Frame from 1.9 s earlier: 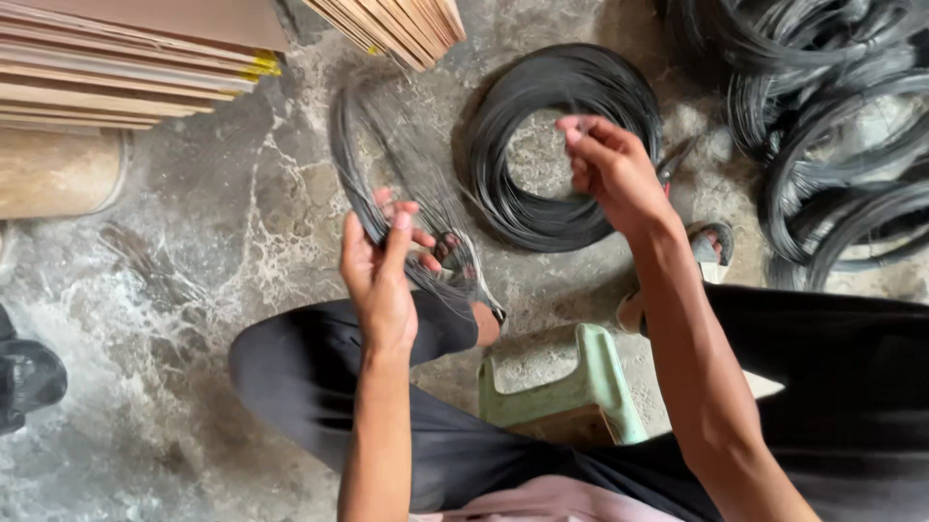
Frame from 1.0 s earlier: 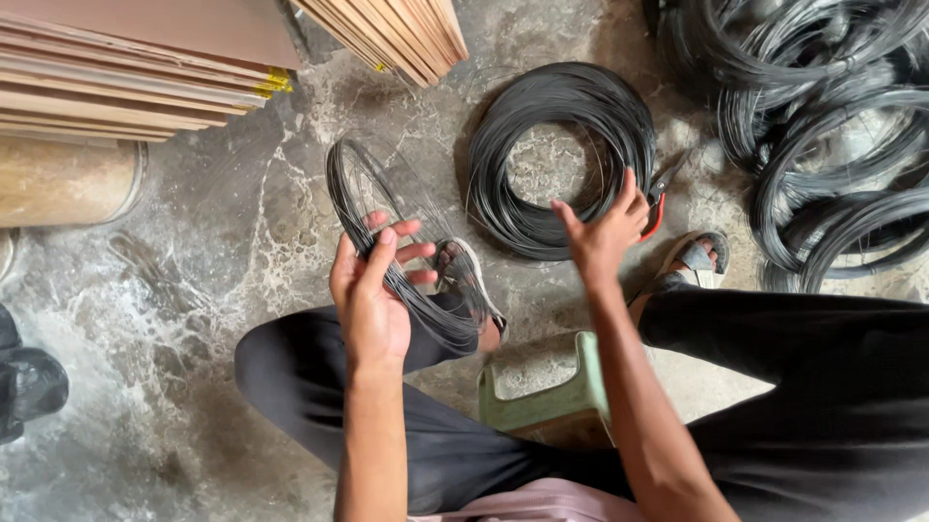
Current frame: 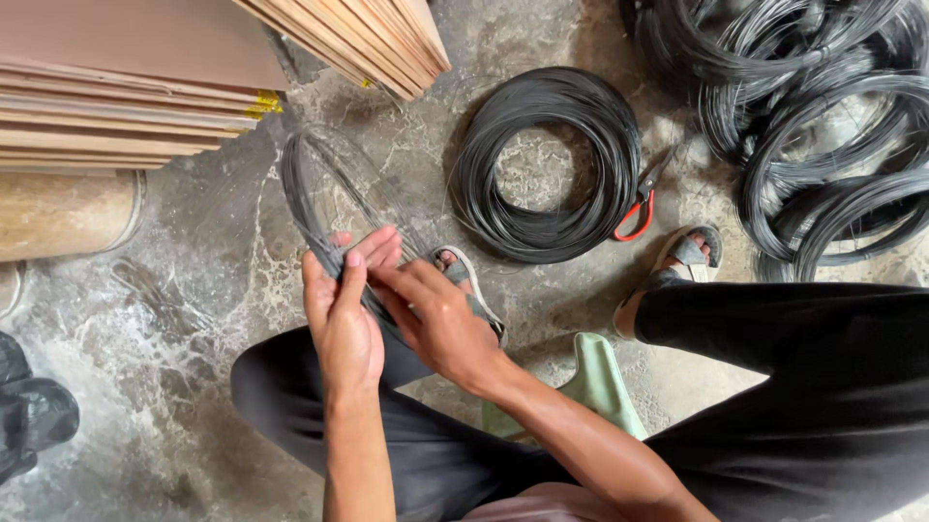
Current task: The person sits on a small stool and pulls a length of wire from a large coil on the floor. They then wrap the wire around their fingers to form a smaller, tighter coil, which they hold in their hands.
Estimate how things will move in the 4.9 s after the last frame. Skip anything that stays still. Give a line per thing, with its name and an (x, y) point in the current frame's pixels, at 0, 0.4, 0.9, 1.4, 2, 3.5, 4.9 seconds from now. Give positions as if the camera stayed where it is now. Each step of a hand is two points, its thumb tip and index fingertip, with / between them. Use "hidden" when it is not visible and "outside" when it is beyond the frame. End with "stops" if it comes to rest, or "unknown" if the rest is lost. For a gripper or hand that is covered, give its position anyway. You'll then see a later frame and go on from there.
small coil of thin grey wire: (363, 235) (367, 243) (375, 210) (396, 229) (383, 252) (396, 275) (412, 242)
left hand: (357, 251)/(350, 232) (351, 253)/(342, 233) (349, 255)/(319, 227) (359, 259)/(393, 225) (383, 240)/(361, 224) (415, 275)/(396, 215) (421, 243)/(463, 228)
right hand: (381, 299)/(373, 274) (569, 200)/(617, 158) (586, 179)/(596, 143) (568, 175)/(560, 171) (576, 173)/(569, 173) (540, 178)/(538, 178) (450, 274)/(437, 262)

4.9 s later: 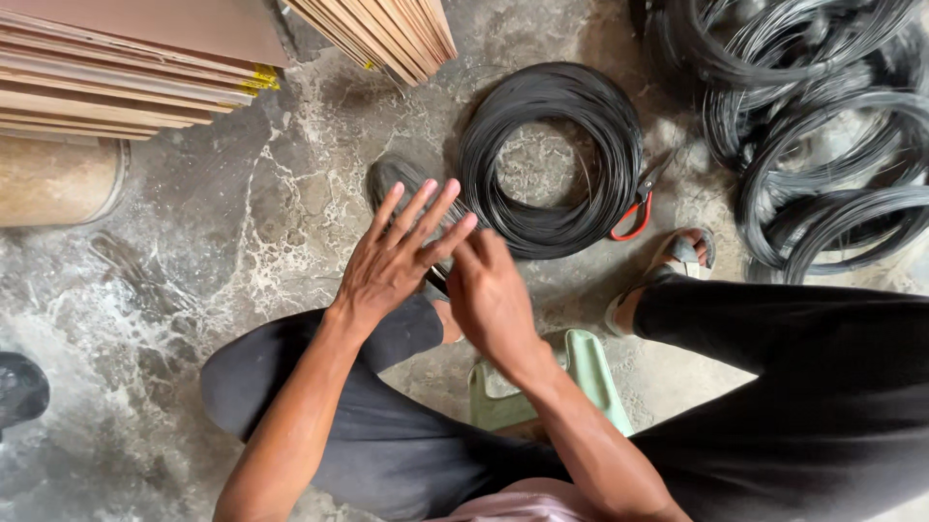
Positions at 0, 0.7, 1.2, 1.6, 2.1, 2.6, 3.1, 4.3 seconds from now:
small coil of thin grey wire: (424, 232) (420, 240) (372, 253) (355, 267) (318, 277) (382, 254) (414, 279) (394, 239)
left hand: (432, 234)/(480, 220) (425, 255)/(430, 225) (335, 276)/(333, 238) (309, 284)/(307, 243) (256, 279)/(255, 228) (364, 267)/(359, 223) (416, 266)/(441, 228) (360, 238)/(371, 213)
right hand: (460, 267)/(448, 254) (571, 192)/(574, 192) (594, 204)/(632, 200) (612, 200)/(639, 186) (585, 207)/(616, 193) (583, 165)/(583, 167) (465, 239)/(454, 223) (572, 218)/(570, 244)

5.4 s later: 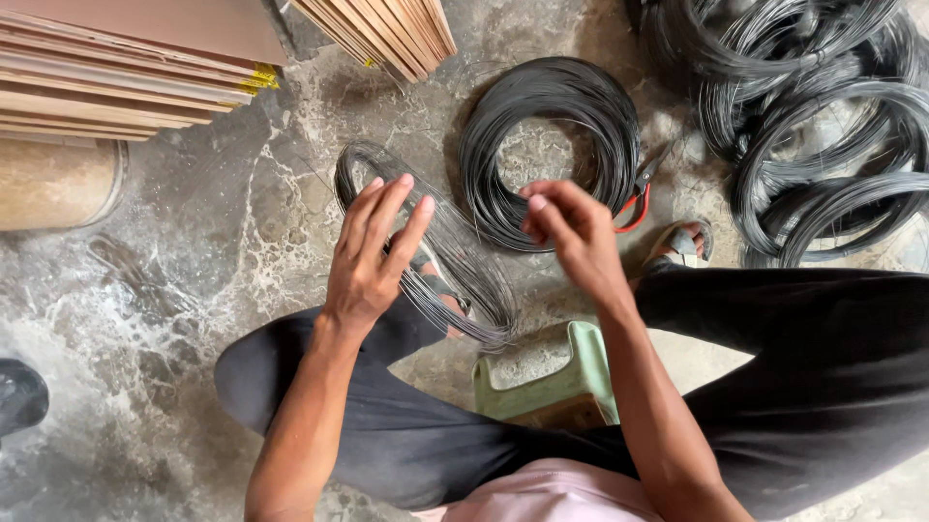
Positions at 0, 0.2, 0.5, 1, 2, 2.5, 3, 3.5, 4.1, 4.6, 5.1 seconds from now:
left hand: (408, 232)/(434, 199) (428, 237)/(462, 204) (419, 229)/(417, 213) (423, 234)/(455, 203) (455, 231)/(453, 204) (454, 235)/(471, 206) (439, 230)/(460, 195) (436, 231)/(447, 224) (468, 243)/(446, 234) (454, 235)/(472, 222) (443, 231)/(449, 214)
right hand: (532, 201)/(523, 191) (450, 265)/(438, 253) (543, 199)/(627, 165) (472, 250)/(467, 238) (571, 145)/(564, 142) (513, 183)/(503, 177) (469, 251)/(452, 223) (555, 175)/(589, 139) (493, 241)/(488, 224) (439, 278)/(432, 261) (598, 207)/(627, 219)

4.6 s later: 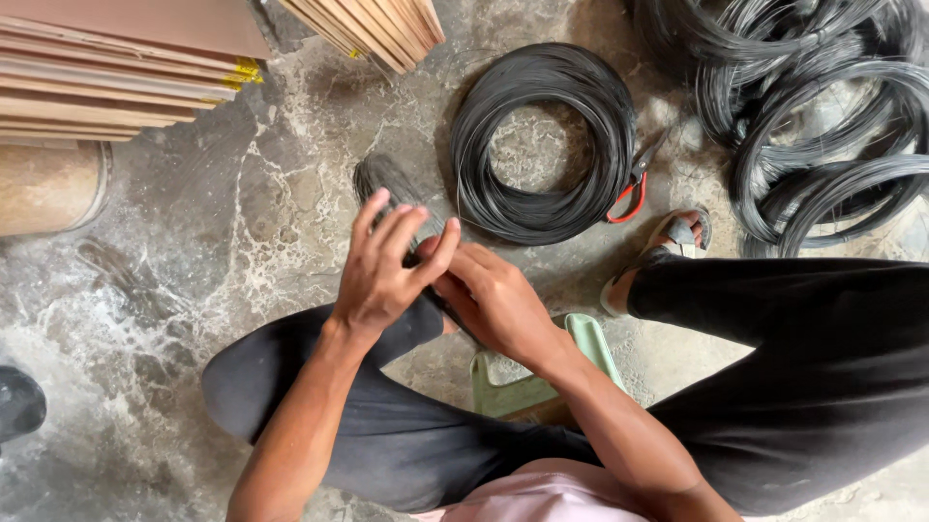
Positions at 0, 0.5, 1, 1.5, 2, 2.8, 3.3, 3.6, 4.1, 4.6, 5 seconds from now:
small coil of thin grey wire: (424, 244) (422, 245) (421, 239) (421, 243) (410, 245) (400, 244) (408, 229) (403, 225) (411, 212) (422, 218) (437, 216)
left hand: (439, 235)/(458, 222) (427, 232)/(432, 214) (421, 224)/(424, 201) (408, 225)/(411, 198) (407, 217)/(407, 191) (402, 215)/(416, 189) (402, 211)/(415, 186) (416, 225)/(414, 185) (414, 202)/(421, 176) (426, 201)/(430, 182) (438, 205)/(471, 183)
right hand: (425, 280)/(417, 262) (593, 197)/(623, 209) (613, 200)/(612, 197) (625, 154)/(618, 150) (598, 172)/(592, 172) (592, 129)/(585, 131) (616, 115)/(612, 109) (604, 121)/(614, 114) (578, 115)/(586, 109) (587, 84)/(582, 95) (554, 131)/(550, 142)

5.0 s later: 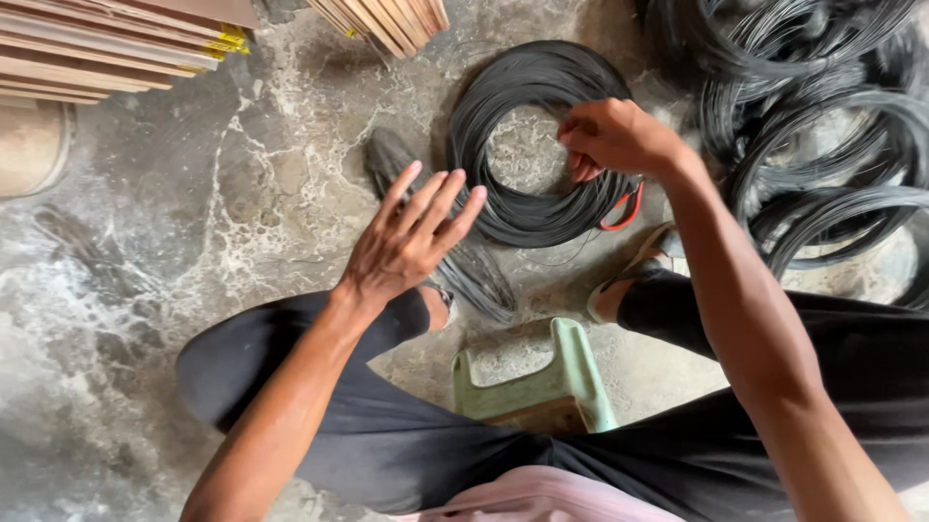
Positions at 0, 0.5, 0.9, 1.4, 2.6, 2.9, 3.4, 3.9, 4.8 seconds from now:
small coil of thin grey wire: (441, 225) (466, 236) (408, 227) (409, 251) (435, 238) (463, 227) (434, 233) (427, 263) (414, 217)
left hand: (444, 213)/(481, 192) (480, 210)/(504, 183) (405, 195)/(412, 188) (406, 243)/(392, 220) (462, 213)/(472, 176) (464, 216)/(466, 206) (449, 219)/(460, 200) (431, 277)/(425, 253) (450, 229)/(426, 197)
right hand: (567, 140)/(562, 150) (472, 237)/(478, 256) (560, 192)/(606, 189) (633, 133)/(612, 140) (566, 236)/(539, 220) (543, 210)/(546, 191) (548, 135)/(551, 143) (576, 146)/(555, 150) (541, 168)/(622, 113)

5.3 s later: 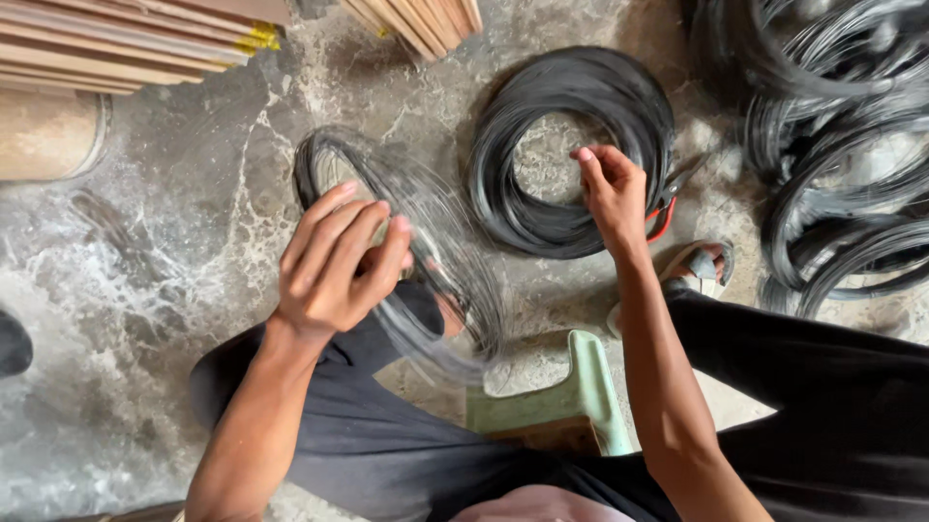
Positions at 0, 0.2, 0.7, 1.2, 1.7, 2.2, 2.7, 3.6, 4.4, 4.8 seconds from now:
small coil of thin grey wire: (399, 254) (402, 242) (442, 252) (452, 237) (419, 238) (408, 258) (371, 278) (357, 265) (370, 279) (369, 294)
left hand: (417, 249)/(410, 224) (430, 250)/(430, 222) (430, 221)/(448, 225) (456, 236)/(468, 222) (439, 221)/(437, 209) (382, 272)/(367, 232) (326, 304)/(313, 251) (247, 275)/(252, 240) (279, 287)/(284, 244) (259, 290)/(274, 245)
right hand: (580, 151)/(572, 155) (520, 184)/(502, 184) (567, 132)/(609, 101) (558, 124)/(549, 140) (452, 273)/(430, 248) (398, 408)/(393, 350) (348, 386)/(340, 367) (509, 236)/(502, 240) (553, 225)/(557, 222) (598, 222)/(612, 207)

